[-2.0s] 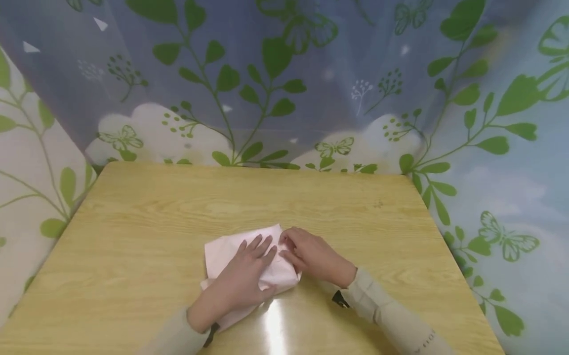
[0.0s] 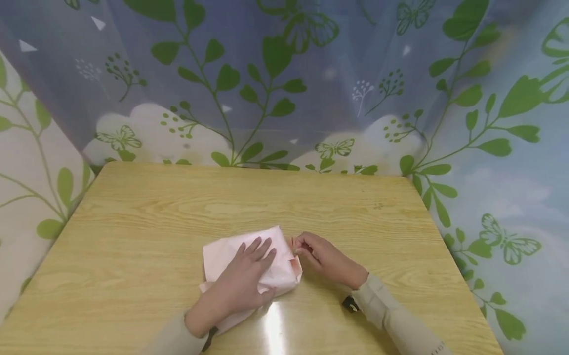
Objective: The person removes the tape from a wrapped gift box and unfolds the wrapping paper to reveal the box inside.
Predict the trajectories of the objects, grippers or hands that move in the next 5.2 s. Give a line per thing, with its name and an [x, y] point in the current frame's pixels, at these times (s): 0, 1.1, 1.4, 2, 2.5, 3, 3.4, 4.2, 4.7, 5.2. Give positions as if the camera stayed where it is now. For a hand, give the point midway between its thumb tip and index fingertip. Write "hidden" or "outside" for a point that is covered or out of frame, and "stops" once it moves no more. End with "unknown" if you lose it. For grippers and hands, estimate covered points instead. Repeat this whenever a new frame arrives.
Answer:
piece of clear tape: hidden hidden hidden hidden hidden hidden hidden [300, 240] [314, 239] [326, 246]
right hand: [297, 247] [284, 256] [284, 253] [298, 246] [301, 247] [306, 251] [287, 249] [300, 237] [311, 237] [296, 266]

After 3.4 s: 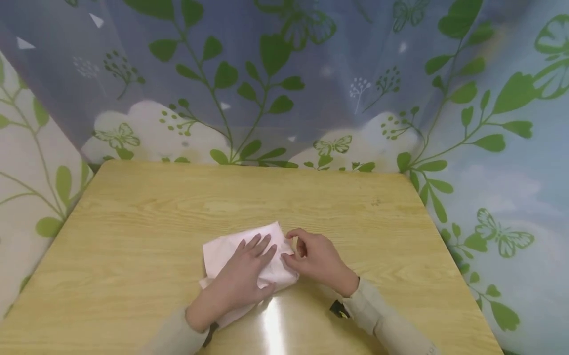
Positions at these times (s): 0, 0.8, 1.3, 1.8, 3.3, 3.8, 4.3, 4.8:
pink wrapping paper: [249, 269] [250, 269] [250, 269] [250, 269] [251, 269] [254, 267] [252, 258] [254, 256]
piece of clear tape: hidden [299, 236] [313, 235] [325, 242] hidden hidden hidden hidden
right hand: [286, 245] [299, 233] [310, 233] [295, 262] [264, 250] [267, 252] unknown

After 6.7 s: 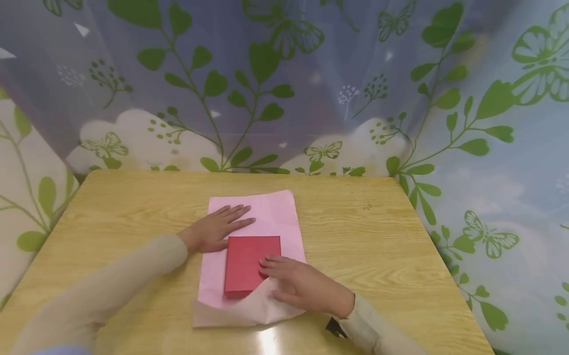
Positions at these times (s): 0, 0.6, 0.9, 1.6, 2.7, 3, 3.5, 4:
pink wrapping paper: [252, 263] [256, 275] stops
left hand: [246, 225] [248, 226] [257, 222] [270, 221] [269, 202] [254, 240] [255, 249] unknown
right hand: [265, 277] [292, 335] [281, 324] [254, 345] [274, 318] [287, 270] [282, 261] unknown

